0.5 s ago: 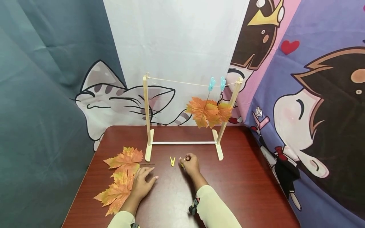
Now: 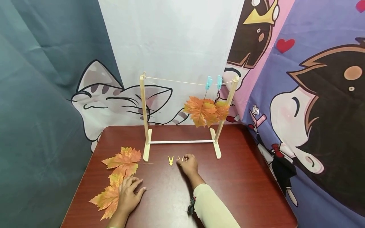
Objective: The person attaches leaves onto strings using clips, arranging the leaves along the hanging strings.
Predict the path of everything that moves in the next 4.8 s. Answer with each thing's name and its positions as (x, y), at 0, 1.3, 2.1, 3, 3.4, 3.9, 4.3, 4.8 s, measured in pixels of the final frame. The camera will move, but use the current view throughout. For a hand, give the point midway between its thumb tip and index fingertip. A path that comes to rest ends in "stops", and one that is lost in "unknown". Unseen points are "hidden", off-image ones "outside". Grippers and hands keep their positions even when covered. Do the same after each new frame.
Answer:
orange maple leaf: (110, 196) (107, 197) (111, 196) (144, 183) (153, 171) (164, 152) (167, 143) (175, 134)
yellow clothespin: (181, 160) (180, 159) (186, 155) (187, 143) (186, 136) (189, 125) (191, 117) (193, 105)
left hand: (143, 186) (140, 191) (138, 180) (148, 159) (156, 147) (165, 129) (169, 120) (178, 110)
right hand: (180, 160) (179, 160) (186, 154) (186, 140) (185, 135) (188, 122) (191, 113) (193, 99)

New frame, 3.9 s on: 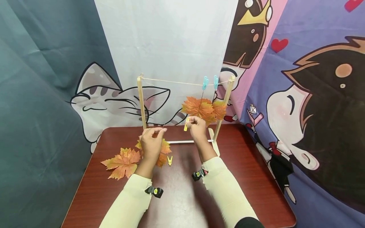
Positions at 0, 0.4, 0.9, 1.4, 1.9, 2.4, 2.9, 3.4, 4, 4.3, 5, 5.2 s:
orange maple leaf: (160, 151) (164, 142) (172, 132) (176, 124) (181, 118) (183, 116) (185, 114) (185, 113) (186, 114) (186, 115) (184, 110) (184, 110)
yellow clothespin: (186, 125) (188, 117) (190, 105) (191, 90) (190, 76) (188, 77) (188, 78) (187, 80) stops
left hand: (163, 129) (167, 120) (175, 110) (179, 100) (182, 96) (187, 94) (187, 92) (187, 92) (187, 92) (187, 92) (181, 96) (181, 97)
right hand: (186, 122) (188, 113) (189, 99) (191, 85) (189, 70) (188, 70) (188, 72) stops

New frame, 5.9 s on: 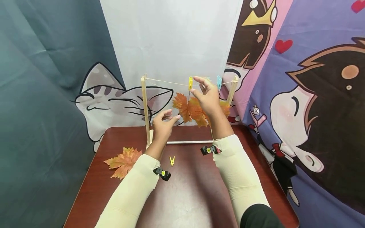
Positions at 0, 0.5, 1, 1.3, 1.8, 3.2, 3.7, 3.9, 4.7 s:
left hand: (175, 113) (164, 129) (154, 146) (149, 154) (144, 161) (143, 165) stops
right hand: (192, 83) (190, 98) (183, 121) (182, 132) (177, 149) (170, 159) (172, 158) stops

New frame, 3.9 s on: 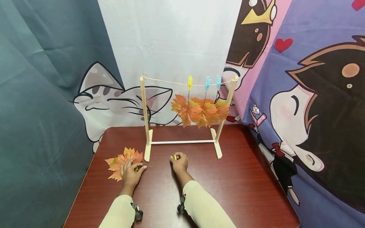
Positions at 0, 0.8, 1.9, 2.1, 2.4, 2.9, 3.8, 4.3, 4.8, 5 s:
orange maple leaf: (123, 163) (120, 167) (146, 170) (150, 167) (155, 162) (158, 148) (167, 127) (168, 123) (171, 120) (171, 118)
yellow clothespin: (174, 157) (175, 156) (178, 142) (177, 138) (178, 132) (179, 123) (179, 93) (174, 78) stops
left hand: (143, 168) (141, 167) (154, 153) (155, 149) (159, 144) (162, 130) (171, 108) (172, 102) (173, 98) (174, 97)
right hand: (172, 159) (172, 158) (175, 142) (176, 137) (177, 131) (178, 121) (179, 88) (174, 73) stops

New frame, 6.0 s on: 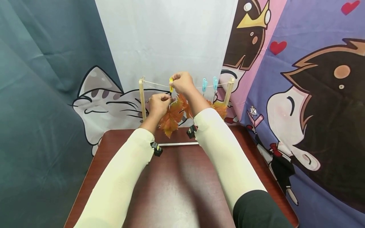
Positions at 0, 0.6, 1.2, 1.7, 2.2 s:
left hand: (173, 98) (170, 97) (166, 97) (162, 105) (153, 117)
right hand: (169, 81) (170, 77) (170, 78) (174, 87) (184, 103)

